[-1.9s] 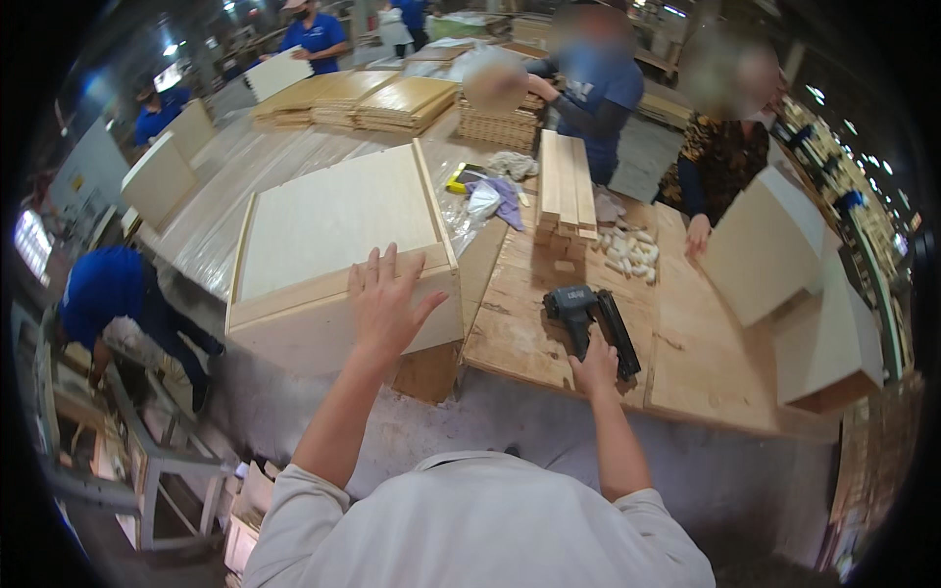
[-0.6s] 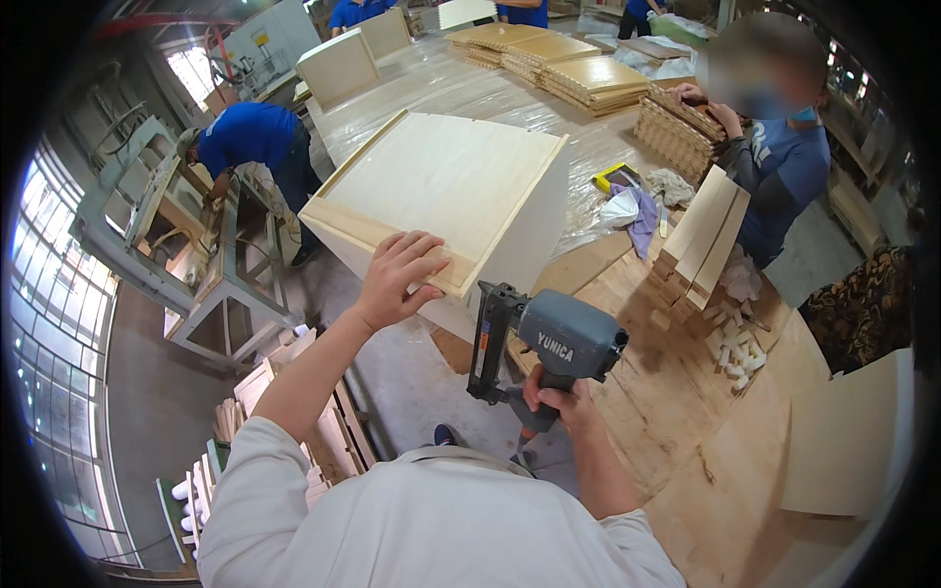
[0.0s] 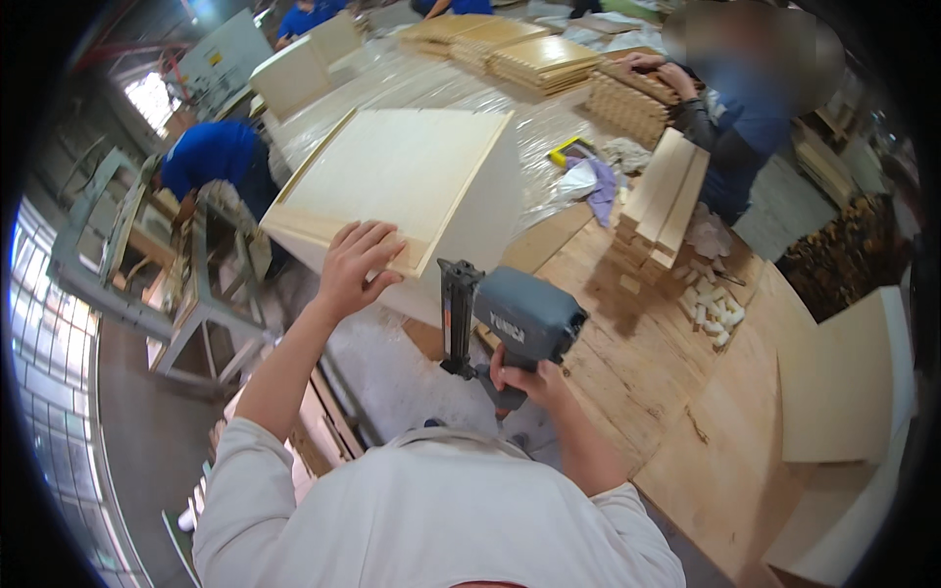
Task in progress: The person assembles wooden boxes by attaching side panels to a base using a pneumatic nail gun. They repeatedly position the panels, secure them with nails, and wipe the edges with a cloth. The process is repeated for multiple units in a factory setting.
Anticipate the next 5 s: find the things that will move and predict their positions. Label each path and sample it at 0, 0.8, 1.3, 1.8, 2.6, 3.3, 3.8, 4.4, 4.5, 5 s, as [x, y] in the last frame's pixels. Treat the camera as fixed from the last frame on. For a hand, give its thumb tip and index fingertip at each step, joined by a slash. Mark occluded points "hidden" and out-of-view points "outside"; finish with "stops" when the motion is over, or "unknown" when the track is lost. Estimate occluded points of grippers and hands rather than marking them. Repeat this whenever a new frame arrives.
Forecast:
grey pneumatic nail gun: [512, 326] [534, 305] [538, 295] [506, 291] [488, 281] [456, 277] [453, 281] stops
wooden drawer box with base strip: [400, 198] [424, 186] [429, 184] [431, 185] [441, 181] [437, 177] stops
left hand: [407, 277]/[404, 243] [485, 222]/[499, 200] [498, 214]/[509, 192] [444, 213]/[456, 194] [423, 208]/[430, 183] [400, 220]/[408, 199] stops
right hand: [501, 375]/[495, 359] [513, 325]/[516, 326] [517, 310]/[516, 314] [490, 310]/[489, 314] [479, 303]/[478, 312] [448, 301]/[451, 303] [445, 307]/[447, 307] [440, 313]/[443, 311] stops

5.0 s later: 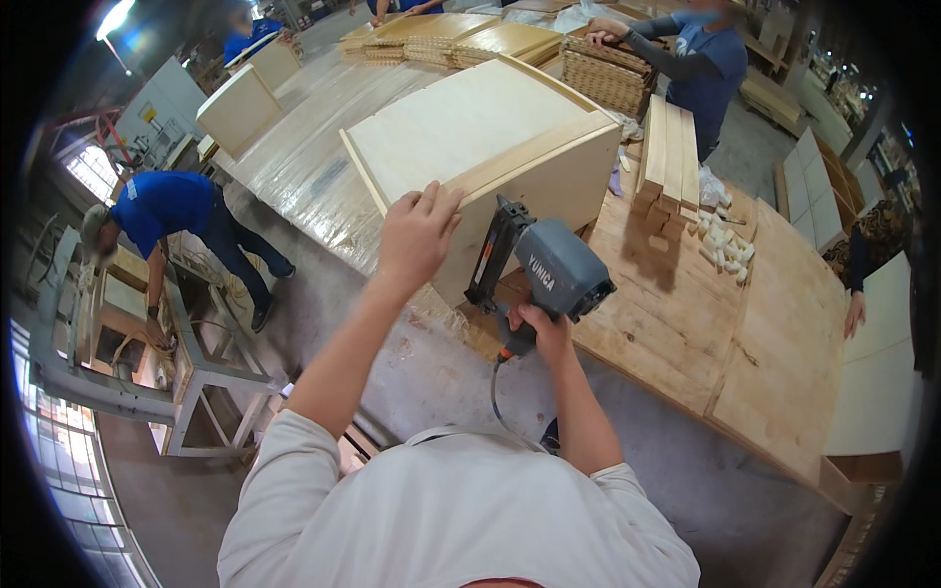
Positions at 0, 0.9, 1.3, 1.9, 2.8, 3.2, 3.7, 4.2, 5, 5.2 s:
grey pneumatic nail gun: [544, 273] [487, 299] [536, 335] [535, 339] [673, 295] [666, 304] [669, 315] stops
wooden drawer box with base strip: [482, 165] [479, 171] [466, 168] [426, 192] [408, 182] [405, 189] [389, 214] [439, 201] [852, 345] [827, 319]
left hand: [454, 220]/[457, 189] [408, 249]/[412, 209] [390, 219]/[371, 185] [437, 256]/[416, 241] [317, 217]/[299, 212] [349, 231]/[315, 238] [324, 321]/[305, 296] [303, 302]/[298, 261] [831, 300]/[830, 251] [801, 321]/[815, 280]
right hand: [520, 306]/[517, 309] [467, 344]/[473, 323] [501, 369]/[507, 359] [497, 368]/[512, 337] [648, 329]/[679, 295] [649, 326]/[665, 291] [542, 228]/[532, 235] [587, 253]/[561, 239] [827, 445]/[823, 429] [830, 426]/[835, 415]

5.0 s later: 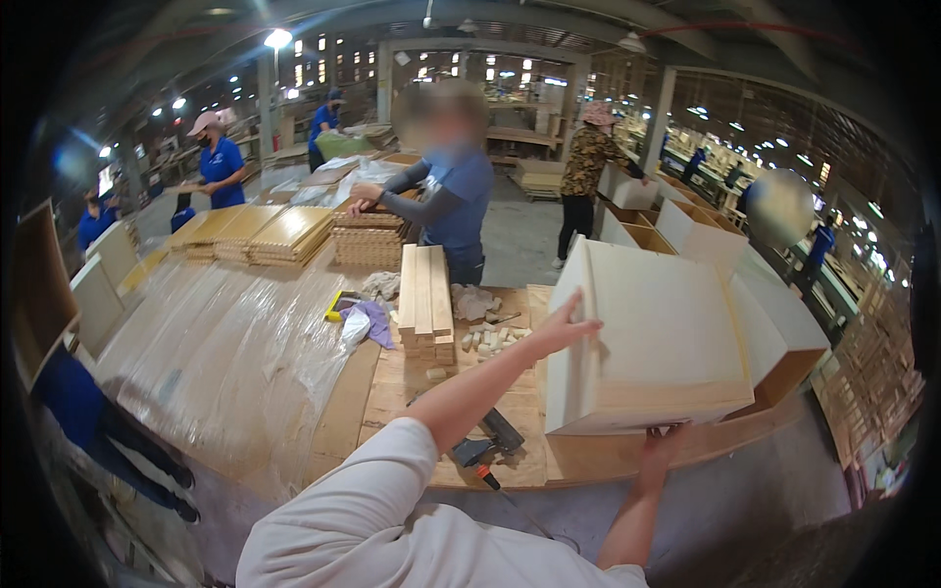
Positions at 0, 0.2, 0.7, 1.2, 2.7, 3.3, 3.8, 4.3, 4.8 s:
grey pneumatic nail gun: [479, 438] [479, 438] [479, 438] [479, 438] [460, 422] [394, 326] [282, 308] [254, 315] [236, 325]
wooden drawer box with base strip: [647, 338] [604, 341] stops
wooden drawer box: [41, 294] [41, 294] [41, 294] [41, 294] [185, 329] [138, 372] [120, 378] stops
left hand: [590, 328]/[575, 290] [570, 363]/[568, 323] [232, 441]/[233, 431] [102, 481]/[107, 481] [242, 428]/[235, 433] [229, 494]/[219, 480] [232, 495]/[224, 480] [233, 492]/[224, 475] [232, 483]/[223, 466]
right hand: [689, 417]/[680, 409] [670, 406]/[673, 394] [485, 367]/[484, 347] [232, 419]/[228, 409] [444, 450]/[457, 422] [376, 344]/[379, 321] [253, 316]/[265, 308] [222, 331]/[238, 318] [206, 346]/[221, 328]

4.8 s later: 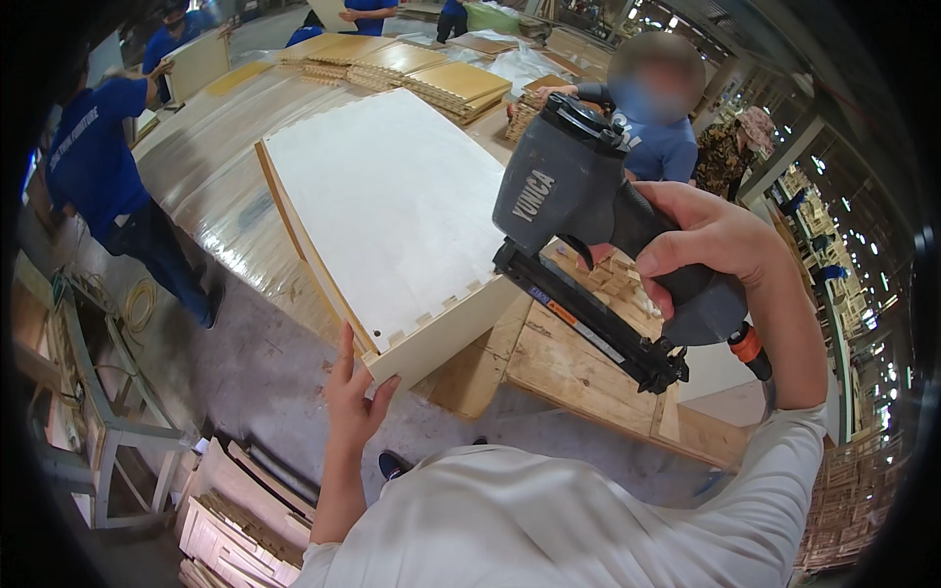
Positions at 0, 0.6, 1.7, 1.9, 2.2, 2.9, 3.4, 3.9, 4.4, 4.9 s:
grey pneumatic nail gun: [595, 223] [547, 226] [584, 358] [568, 260] [603, 194] [677, 233] [632, 224] [606, 236] [576, 245] [499, 305]
wooden drawer box: [390, 235] [372, 234] [377, 227] [330, 227] [338, 254] [403, 238] [390, 241] [383, 241] [381, 239] [357, 247]
left hand: [393, 377]/[389, 355] [389, 395]/[369, 374] [234, 191]/[249, 187] [200, 289]/[205, 287] [329, 416]/[323, 420] [457, 382]/[453, 380] [380, 389]/[361, 387] [387, 380]/[368, 373] [388, 377]/[375, 377] [390, 378]/[375, 377]
right hand: [643, 268]/[608, 230] [626, 281]/[589, 261] [577, 402]/[572, 369] [552, 292]/[547, 267] [578, 213]/[569, 181] [690, 246]/[668, 234] [642, 227]/[622, 215] [628, 240]/[606, 225] [603, 260]/[582, 245] [556, 325]/[531, 299]

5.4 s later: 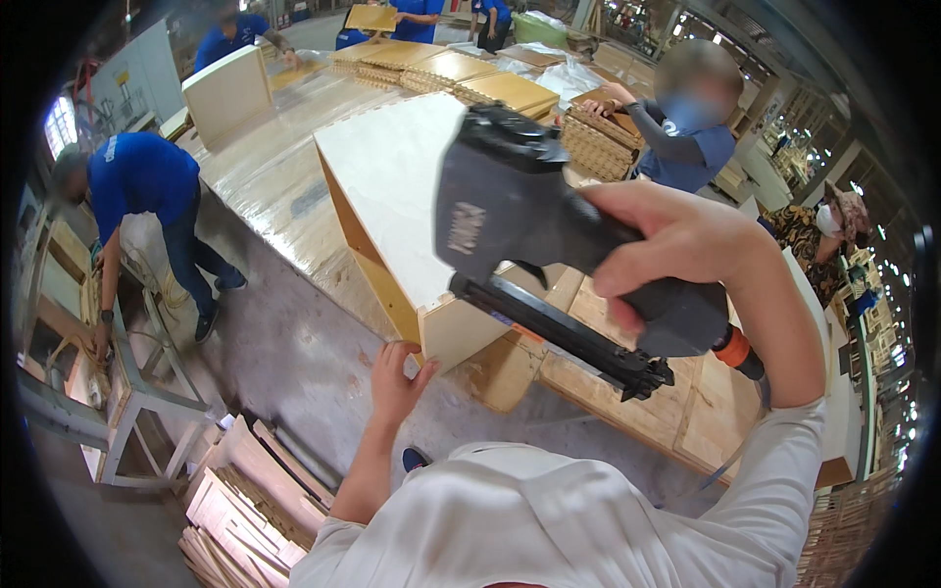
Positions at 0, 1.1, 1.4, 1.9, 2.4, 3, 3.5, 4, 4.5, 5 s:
grey pneumatic nail gun: [556, 238] [648, 364] [648, 363] [648, 367] [681, 318] [687, 244] [692, 255] [657, 367] [649, 363] [641, 368]
wooden drawer box: [409, 228] [378, 203] [401, 189] [376, 192] [462, 229] [469, 234] [466, 237] [477, 228] [410, 131] [420, 138]
left hand: [429, 361]/[416, 350] [366, 171]/[369, 157] [481, 141]/[501, 142] [236, 183]/[248, 178] [355, 327]/[351, 301] [412, 356]/[401, 337] [412, 364]/[400, 345] [420, 350]/[415, 340] [339, 77]/[336, 93] [371, 225]/[366, 202]
right hand: [603, 287]/[579, 261] [645, 372]/[647, 363] [642, 369]/[646, 361] [644, 371]/[648, 359] [686, 321]/[686, 306] [711, 257]/[693, 243] [711, 278]/[699, 258] [656, 370]/[658, 354] [650, 363]/[655, 357] [643, 362]/[650, 360]

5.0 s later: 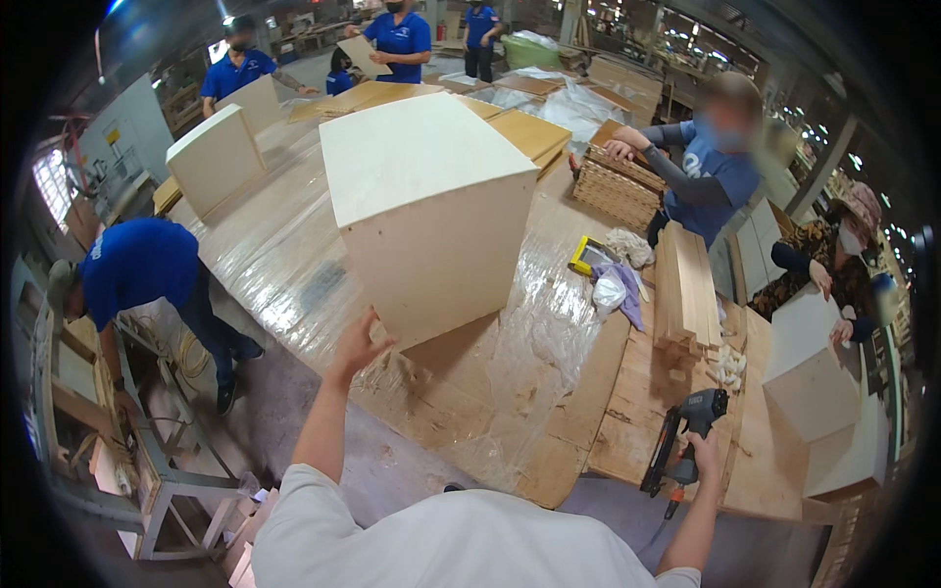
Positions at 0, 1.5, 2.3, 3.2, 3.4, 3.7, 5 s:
grey pneumatic nail gun: [685, 437] [785, 396] [776, 390] [744, 425] [740, 436] [713, 450] [751, 426]
wooden drawer box: [429, 213] [551, 356] [544, 363] [534, 367] [535, 368] [536, 370] [535, 345]
left hand: [391, 329]/[380, 300] [433, 354]/[447, 346] [429, 360]/[447, 356] [433, 356]/[449, 348] [440, 355]/[454, 349] [444, 355]/[460, 351] [388, 324]/[405, 315]
right hand: [688, 431]/[694, 426] [798, 409]/[787, 382] [793, 397]/[777, 374] [770, 448]/[754, 414] [768, 466]/[748, 427] [743, 481]/[722, 441] [757, 442]/[755, 414]

